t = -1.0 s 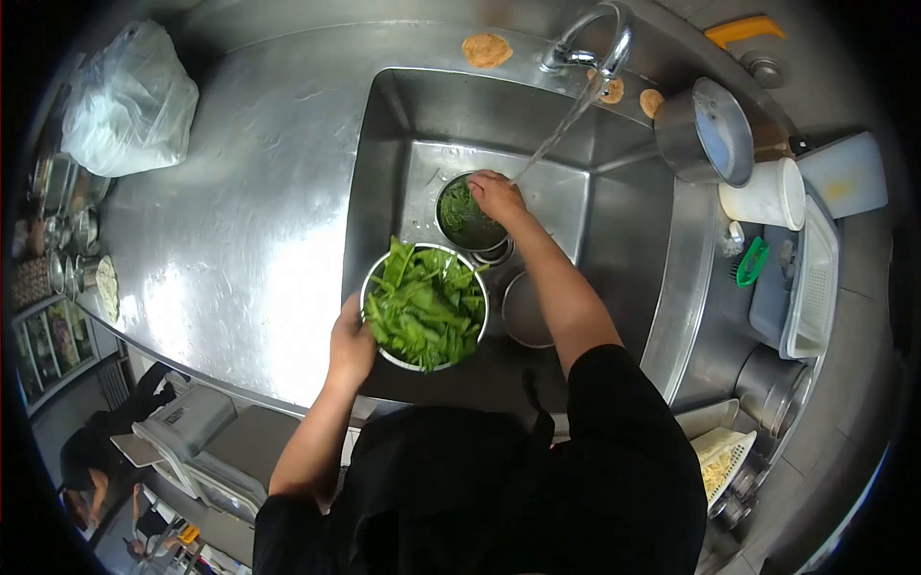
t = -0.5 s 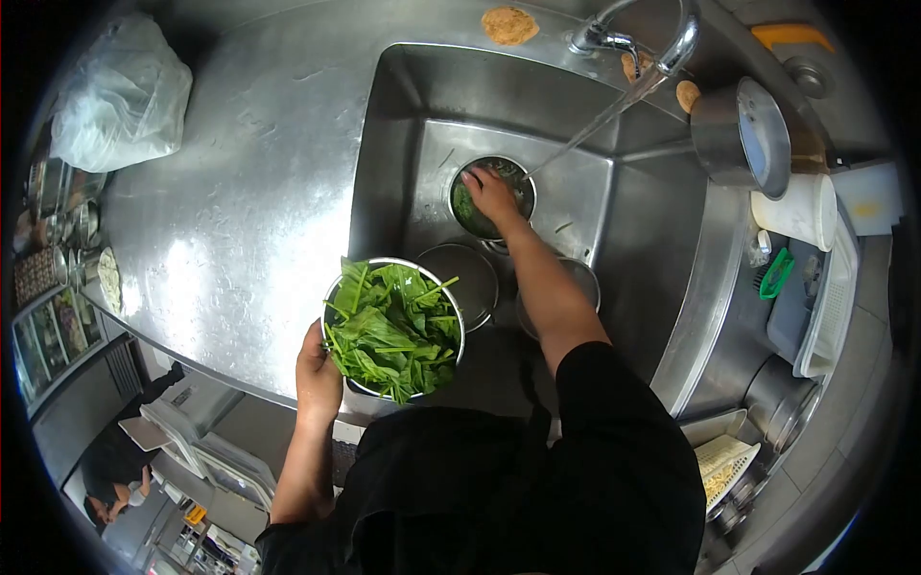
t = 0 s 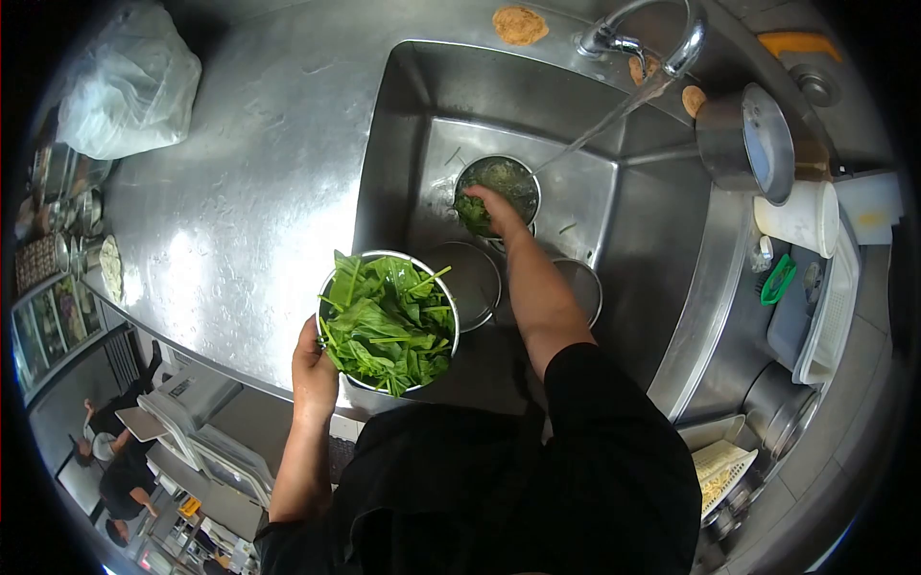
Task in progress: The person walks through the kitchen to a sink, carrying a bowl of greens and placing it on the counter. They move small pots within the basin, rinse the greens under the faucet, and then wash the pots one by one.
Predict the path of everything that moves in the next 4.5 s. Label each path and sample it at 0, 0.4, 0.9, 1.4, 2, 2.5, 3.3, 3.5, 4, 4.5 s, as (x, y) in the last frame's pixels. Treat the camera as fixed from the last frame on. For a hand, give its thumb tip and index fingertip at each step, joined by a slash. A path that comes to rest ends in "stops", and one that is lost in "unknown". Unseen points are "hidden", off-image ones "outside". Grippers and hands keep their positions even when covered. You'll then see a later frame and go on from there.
metal bowl of leafy greens: (387, 323) (437, 284) (449, 240) (313, 278) (326, 281) (347, 276) (330, 243) (300, 273) (307, 280) (304, 293)
handful of leafy greens: (475, 214) (493, 198) hidden hidden hidden hidden hidden hidden hidden hidden
small clump of green leaves: hidden hidden hidden hidden (467, 201) (480, 184) hidden hidden hidden hidden
left hand: (339, 339)/(336, 310) (384, 300)/(383, 277) (395, 259)/(394, 231) (278, 309)/(270, 283) (290, 311)/(281, 286) (303, 305)/(298, 280) (283, 280)/(276, 253) (265, 307)/(258, 283) (269, 314)/(262, 291) (267, 330)/(260, 304)
right hand: (468, 187)/(463, 194) (489, 176)/(474, 182) (442, 277)/(437, 219) (488, 187)/(484, 180) (463, 194)/(467, 197) (477, 164)/(474, 165) (499, 169)/(500, 168) (481, 168)/(492, 162) (477, 226)/(481, 222) (497, 217)/(503, 214)

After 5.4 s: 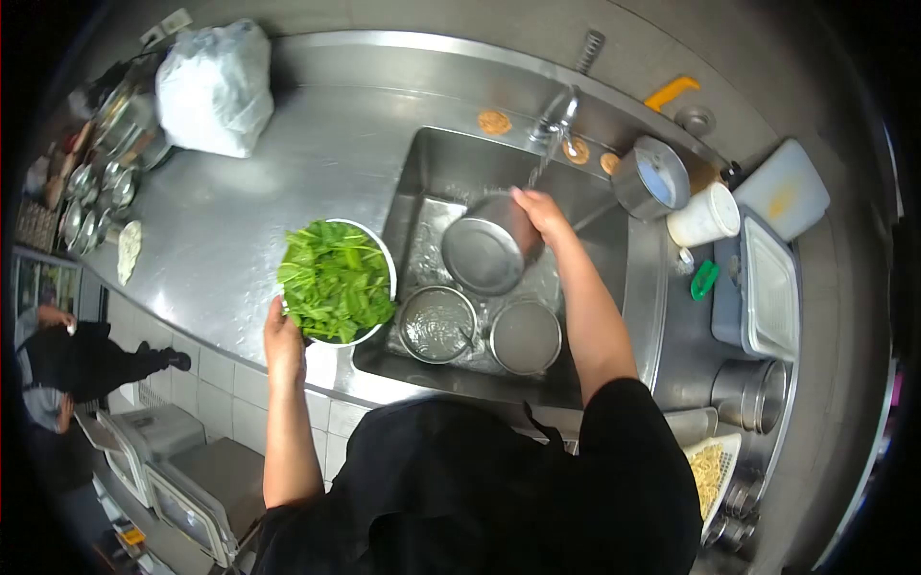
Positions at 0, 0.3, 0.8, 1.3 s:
metal bowl of leafy greens: (337, 282) (324, 282) (295, 277) (290, 287)
small steel pot: (492, 246) (509, 262) (511, 246) (506, 271)
left hand: (300, 304)/(295, 287) (288, 307)/(284, 294) (267, 305)/(272, 294) (221, 304)/(219, 286)
right hand: (515, 192)/(511, 201) (535, 240)/(521, 241) (559, 243)/(539, 240) (543, 273)/(536, 263)

